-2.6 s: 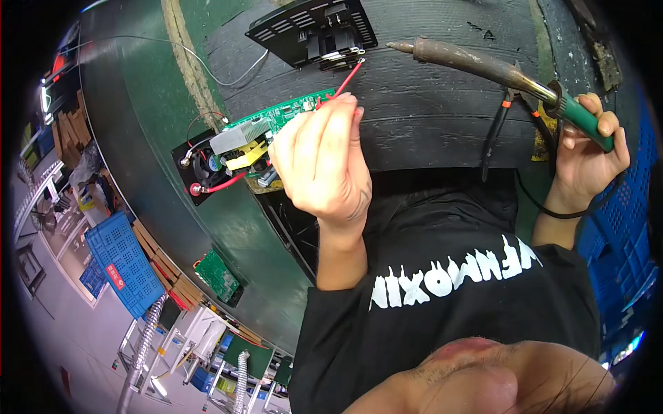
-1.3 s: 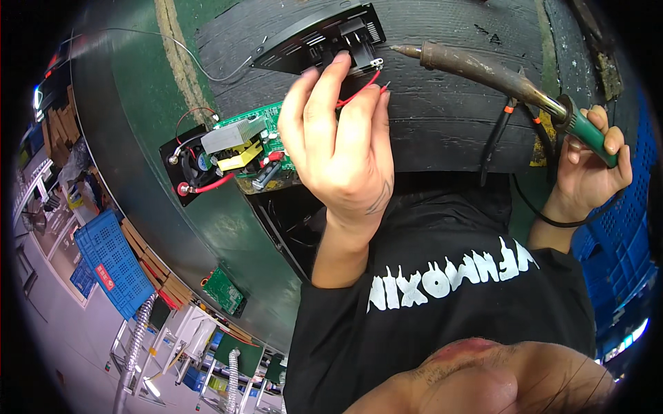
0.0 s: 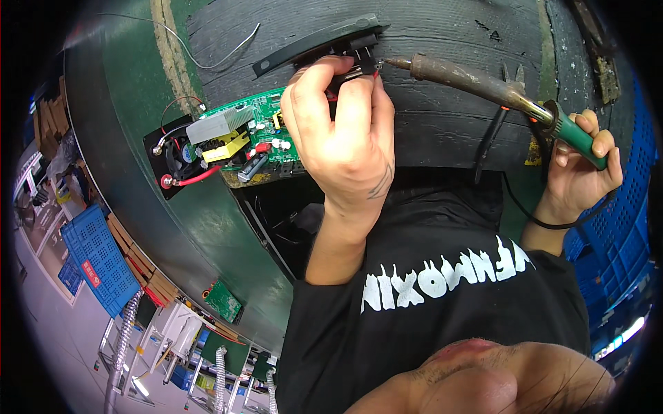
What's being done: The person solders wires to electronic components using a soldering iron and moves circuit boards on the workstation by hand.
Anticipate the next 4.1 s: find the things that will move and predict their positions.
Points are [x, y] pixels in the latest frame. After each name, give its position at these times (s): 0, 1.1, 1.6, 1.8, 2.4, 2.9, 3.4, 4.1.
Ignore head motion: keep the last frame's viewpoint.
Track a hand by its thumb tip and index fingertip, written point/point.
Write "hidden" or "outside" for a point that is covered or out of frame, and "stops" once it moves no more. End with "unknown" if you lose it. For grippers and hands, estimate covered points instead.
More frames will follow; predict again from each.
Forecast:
green-handled soldering iron: [502, 95] [499, 97] [498, 98] [502, 100] [503, 101] [513, 95] stops

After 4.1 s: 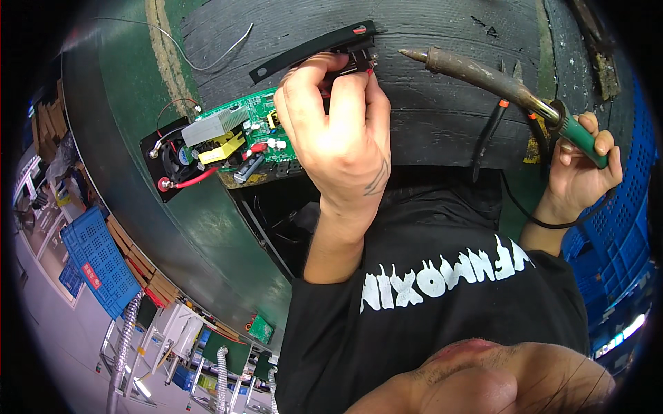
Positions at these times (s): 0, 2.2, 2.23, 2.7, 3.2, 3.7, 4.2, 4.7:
green-handled soldering iron: [513, 89] [502, 92] [500, 92] [505, 90] [514, 88] [517, 88] [532, 83] [574, 74]
black end panel with socket: [314, 49] [320, 48] [319, 49] [319, 49] [319, 48] [318, 49] [325, 42] [333, 65]
left hand: [368, 79]/[363, 69] [371, 73]/[365, 68] [370, 73]/[364, 68] [371, 72]/[364, 67] [370, 73]/[364, 65] [371, 75]/[363, 66] [373, 75]/[371, 66] [307, 104]/[299, 101]
right hand: [616, 151]/[598, 153] [609, 140]/[590, 147] [609, 140]/[590, 147] [614, 145]/[597, 149] [618, 149]/[601, 151] [618, 150]/[600, 150] [622, 156]/[608, 152] [632, 148]/[622, 134]

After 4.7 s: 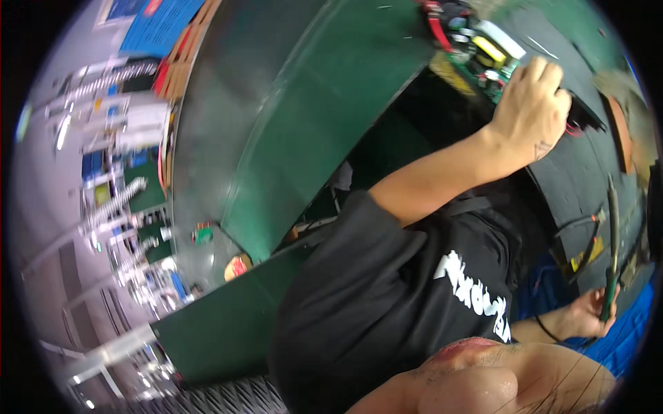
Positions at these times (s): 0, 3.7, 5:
green circuit board with fan: [485, 54] [206, 245] [202, 206]
black end panel with socket: [582, 112] hidden [196, 184]
left hand: [556, 104]/[550, 98] [207, 251]/[214, 258] [140, 129]/[148, 131]

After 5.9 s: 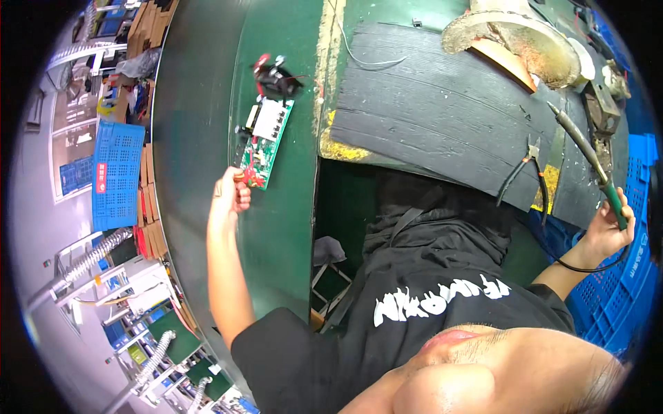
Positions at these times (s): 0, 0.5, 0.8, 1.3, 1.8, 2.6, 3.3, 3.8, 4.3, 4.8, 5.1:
green-handled soldering iron: [587, 155] [594, 139] [600, 143] [597, 163] [585, 164] [592, 190] [628, 206] [612, 150] [590, 122] [576, 140] [579, 155]
green circuit board with fan: [266, 129] [281, 125] [282, 123] [278, 139] [330, 120] [338, 119] stops
bunch of black socket panels: hidden hidden hidden hidden hidden hidden hidden hidden [615, 272] [633, 284] hidden
left hand: [239, 164]/[232, 183] [271, 184]/[266, 168] [289, 180]/[285, 169] [285, 189]/[280, 181] [385, 135]/[374, 127] [617, 223]/[636, 221] [616, 224]/[615, 231] [597, 188]/[594, 195] [586, 176]/[582, 180] [576, 196]/[570, 198] [575, 204]/[570, 205]
right hand: [630, 221]/[623, 212] [636, 202]/[629, 192] [638, 207]/[632, 198] [633, 232]/[627, 222] [627, 221]/[618, 213] [618, 240]/[603, 231] [609, 301]/[615, 289] [607, 335]/[610, 334] [602, 311]/[619, 301] [614, 267]/[626, 254] [618, 284]/[627, 273]

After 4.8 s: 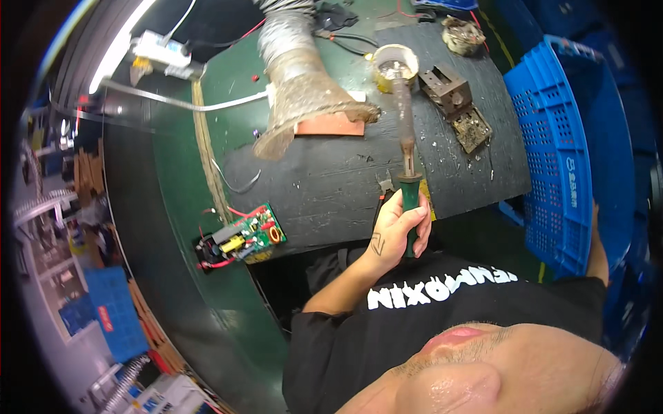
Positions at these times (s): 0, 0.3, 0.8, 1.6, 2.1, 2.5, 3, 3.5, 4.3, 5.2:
green-handled soldering iron: [407, 155] [409, 171] [381, 183] [263, 218] [267, 208] [266, 181] [291, 139] [316, 132] [314, 151] [265, 194]
bunch of black socket panels: [605, 195] [621, 194] [648, 194] [203, 73] [243, 95] stops
bunch of black socket panels: hidden hidden hidden hidden hidden hidden hidden hidden [571, 164] [448, 85]
left hand: [426, 206]/[424, 209] [422, 217]/[421, 219] [391, 237]/[390, 237] [299, 256]/[305, 257] [305, 243]/[304, 240] [297, 207]/[314, 204] [316, 163]/[329, 171] [333, 162]/[342, 173] [329, 175]/[338, 187] [298, 215]/[311, 212]
right hand: [577, 190]/[584, 170] [589, 203]/[595, 186] unknown

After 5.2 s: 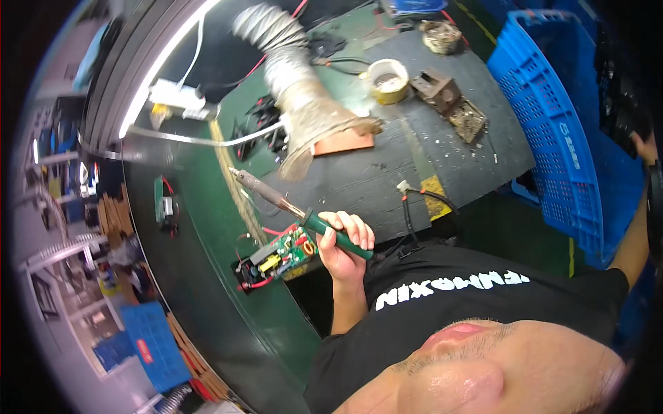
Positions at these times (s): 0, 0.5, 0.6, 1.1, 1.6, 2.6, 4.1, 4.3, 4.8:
green-handled soldering iron: [300, 212] [276, 264] [277, 265] [272, 252] [299, 195] [332, 184] [292, 222] [279, 250] [275, 278]
bunch of black socket panels: [436, 86] [242, 90] [248, 75] [249, 114] stops
bunch of black socket panels: hidden hidden hidden hidden hidden [539, 75] [609, 64] [360, 118] [225, 112]
left hand: [333, 226]/[343, 222] [307, 273]/[316, 267] [307, 274]/[315, 268] [303, 265]/[311, 259] [319, 213]/[339, 203] [342, 198]/[355, 197] [316, 237]/[334, 229] [303, 260]/[321, 251] [296, 285]/[308, 276]

